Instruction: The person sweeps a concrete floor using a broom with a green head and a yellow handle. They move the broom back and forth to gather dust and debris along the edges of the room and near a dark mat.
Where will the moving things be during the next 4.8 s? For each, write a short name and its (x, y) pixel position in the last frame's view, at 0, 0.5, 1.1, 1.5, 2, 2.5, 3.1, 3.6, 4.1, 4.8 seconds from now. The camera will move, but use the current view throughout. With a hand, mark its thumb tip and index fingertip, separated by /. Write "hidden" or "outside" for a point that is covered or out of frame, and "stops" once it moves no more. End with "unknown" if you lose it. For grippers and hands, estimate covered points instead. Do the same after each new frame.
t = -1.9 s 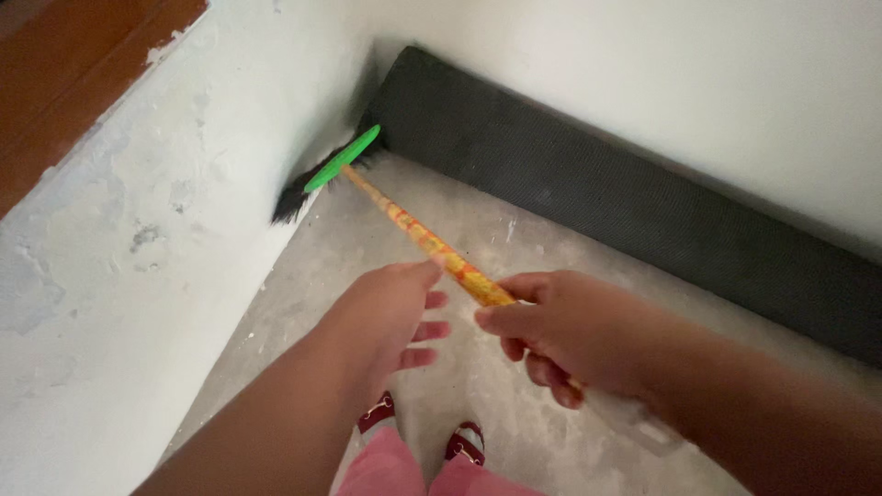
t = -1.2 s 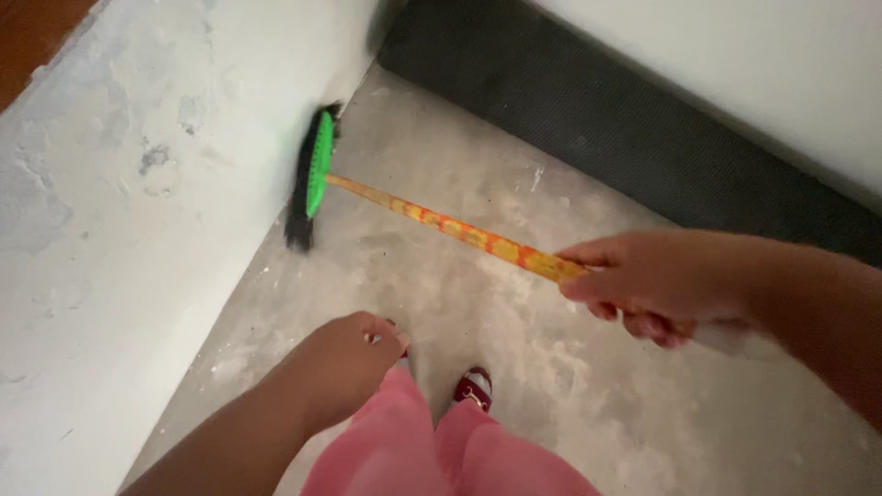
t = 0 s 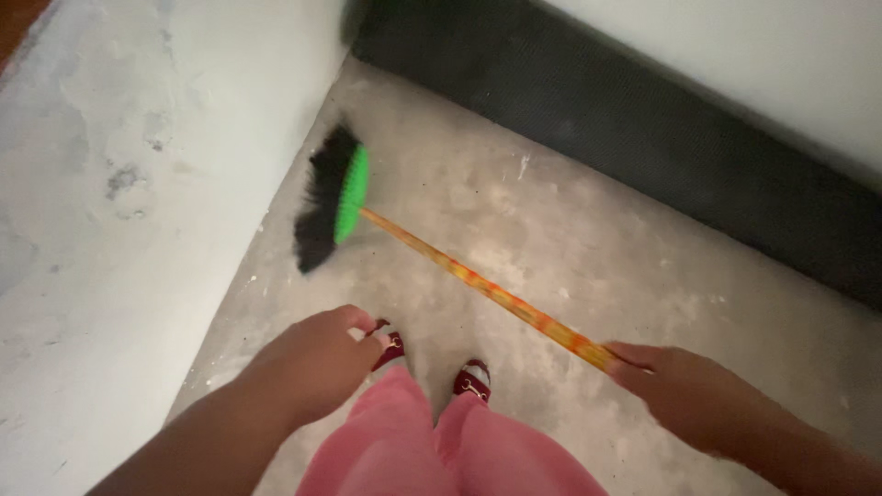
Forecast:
broom with green head and yellow handle: (485, 287) (455, 206) (452, 187) (501, 240) (445, 190) (551, 284) (511, 231) (659, 380) (549, 297) (443, 292)
left hand: (382, 339)/(368, 329) (383, 339)/(366, 328) (363, 337)/(350, 323) (351, 334)/(337, 321) (357, 341)/(344, 326) (372, 335)/(357, 323) (372, 341)/(355, 326) (439, 335)/(420, 323) (493, 334)/(475, 328) (475, 339)/(490, 347)
right hand: (615, 367)/(615, 358) (574, 274)/(573, 265) (582, 258)/(580, 248) (630, 327)/(628, 318) (557, 249)/(554, 243) (675, 400)/(676, 401) (623, 325)/(627, 311) (710, 472)/(706, 464) (649, 458)/(640, 449) (464, 369)/(447, 380)

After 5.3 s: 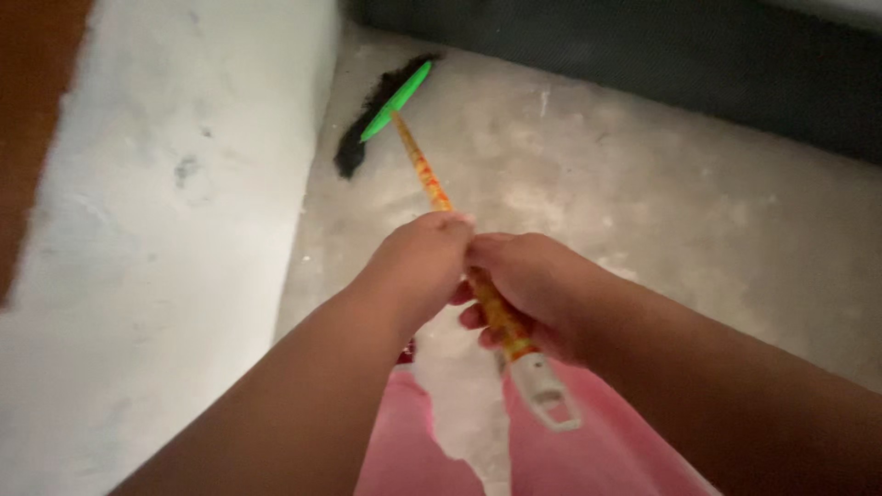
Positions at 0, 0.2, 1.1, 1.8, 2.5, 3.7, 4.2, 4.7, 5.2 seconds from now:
broom with green head and yellow handle: (434, 190) (388, 189) (467, 396) (502, 357) (472, 226) (675, 169) (778, 189) (832, 259) (857, 179)
left hand: (465, 221)/(476, 230) (434, 229)/(441, 242) (485, 445)/(484, 461) (515, 412)/(515, 373) (515, 267)/(493, 241) (592, 209)/(575, 192) (648, 193)/(630, 180) (641, 161)/(631, 152) (617, 135)/(609, 131)
right hand: (461, 248)/(452, 277) (417, 263)/(413, 294) (466, 489)/outside (520, 460)/(497, 438) (508, 353)/(476, 325) (721, 207)/(696, 230) (824, 236)/(788, 253) (870, 313)/(841, 328) outside/(872, 277)

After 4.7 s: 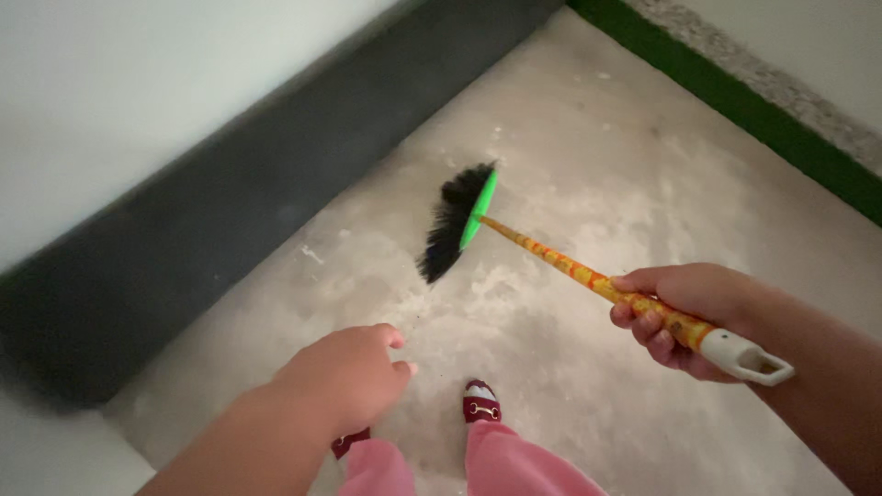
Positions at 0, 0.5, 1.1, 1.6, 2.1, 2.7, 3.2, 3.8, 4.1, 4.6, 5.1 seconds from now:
broom with green head and yellow handle: (565, 265) (513, 268) (443, 361) (588, 350) (561, 330) (377, 350) (483, 213) (599, 143) (684, 185) (701, 105) (581, 157)
left hand: (404, 370)/(392, 345) (369, 374)/(363, 350) (322, 376)/(325, 351) (318, 381)/(321, 355) (317, 380)/(319, 352) (340, 338)/(348, 325) (483, 265)/(490, 225) (509, 250)/(504, 231) (505, 241)/(502, 229) (533, 207)/(529, 198) (496, 107)/(502, 113)
right hand: (618, 282)/(619, 301) (594, 306)/(594, 327) (544, 429)/(536, 413) (687, 410)/(699, 418) (713, 444)/(688, 424) (481, 366)/(453, 357) (566, 199)/(561, 210) (681, 131)/(673, 154) (773, 187)/(760, 208) (834, 124)/(806, 145) (702, 168)/(683, 187)

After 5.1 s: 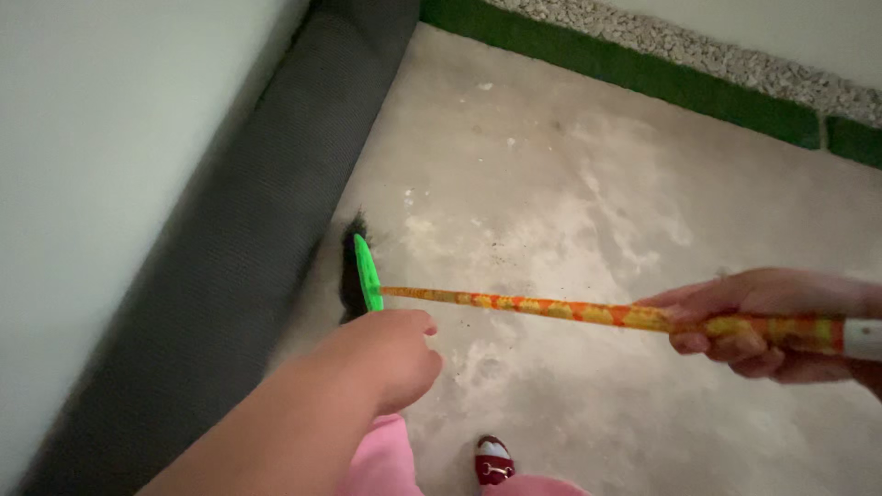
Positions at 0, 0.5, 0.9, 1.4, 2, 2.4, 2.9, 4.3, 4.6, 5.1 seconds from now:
broom with green head and yellow handle: (531, 306) (433, 229) (401, 282) (431, 362) (499, 307) (485, 271) (581, 257) (664, 214) (671, 202) (622, 162)
left hand: (428, 357)/(431, 326) (424, 209)/(422, 234) (444, 289)/(452, 306) (463, 384)/(465, 390) (542, 375)/(556, 380) (504, 346)/(481, 331) (479, 296)/(472, 293) (637, 237)/(625, 257) (618, 223)/(615, 240) (649, 171)/(632, 188)
right hand: (673, 313)/(651, 313) (517, 198)/(523, 224) (463, 300)/(454, 309) (530, 478)/(542, 461) (555, 408)/(551, 405) (557, 360)/(548, 349) (631, 358)/(635, 349) (799, 258)/(763, 251) (750, 215)/(716, 212) (737, 165)/(706, 168)

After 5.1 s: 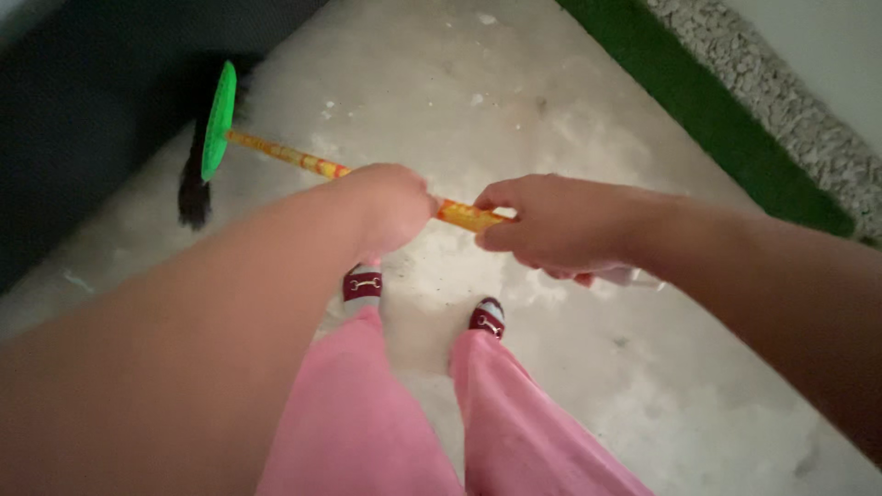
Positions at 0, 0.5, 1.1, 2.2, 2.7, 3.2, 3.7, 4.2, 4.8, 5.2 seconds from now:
broom with green head and yellow handle: (335, 171) (381, 230) (546, 130) (414, 216) (483, 71) (549, 109) (586, 108) (461, 148) (464, 89) (560, 12)
left hand: (439, 200)/(428, 211) (464, 262)/(445, 236) (467, 234)/(448, 234) (398, 239)/(397, 259) (390, 227)/(391, 240) (394, 215)/(395, 222) (434, 206)/(437, 211) (438, 191)/(432, 208) (486, 145)/(493, 151) (488, 56)/(481, 69)
right hand: (482, 247)/(480, 231) (509, 258)/(501, 249) (648, 178)/(645, 177) (528, 211)/(518, 202) (582, 98)/(582, 84) (650, 193)/(649, 185) (706, 208)/(714, 207) (630, 163)/(624, 156) (600, 65)/(592, 59) (685, 13)/(688, 18)

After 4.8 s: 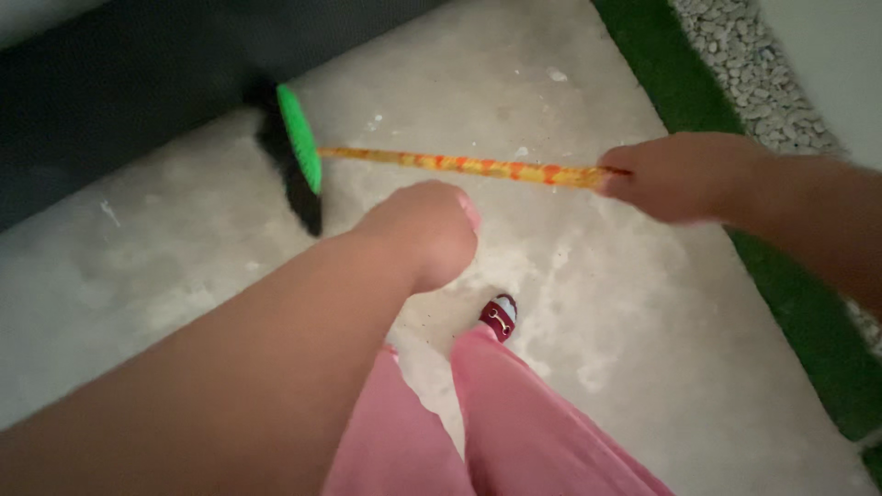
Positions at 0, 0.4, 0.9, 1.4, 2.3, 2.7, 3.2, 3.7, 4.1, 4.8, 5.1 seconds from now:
broom with green head and yellow handle: (469, 165) (602, 107) (647, 75) (655, 75) (560, 139) (570, 199) (527, 145) (488, 172) (453, 166) (602, 338) (603, 227)
left hand: (457, 237)/(468, 241) (482, 154)/(476, 161) (567, 116)/(550, 129) (592, 137)/(559, 155) (589, 181)/(574, 209) (602, 235)/(579, 266) (575, 205)/(571, 227) (506, 228)/(509, 232) (503, 228)/(502, 238) (511, 218)/(505, 218) (509, 202)/(502, 197)
right hand: (606, 187)/(607, 173) (729, 149)/(736, 151) (731, 124)/(734, 149) (699, 107)/(698, 133) (577, 198)/(567, 205) (565, 281)/(547, 287) (526, 250)/(514, 240) (486, 245)/(454, 278) (513, 243)/(510, 241) (745, 203)/(785, 165) (800, 159)/(853, 114)

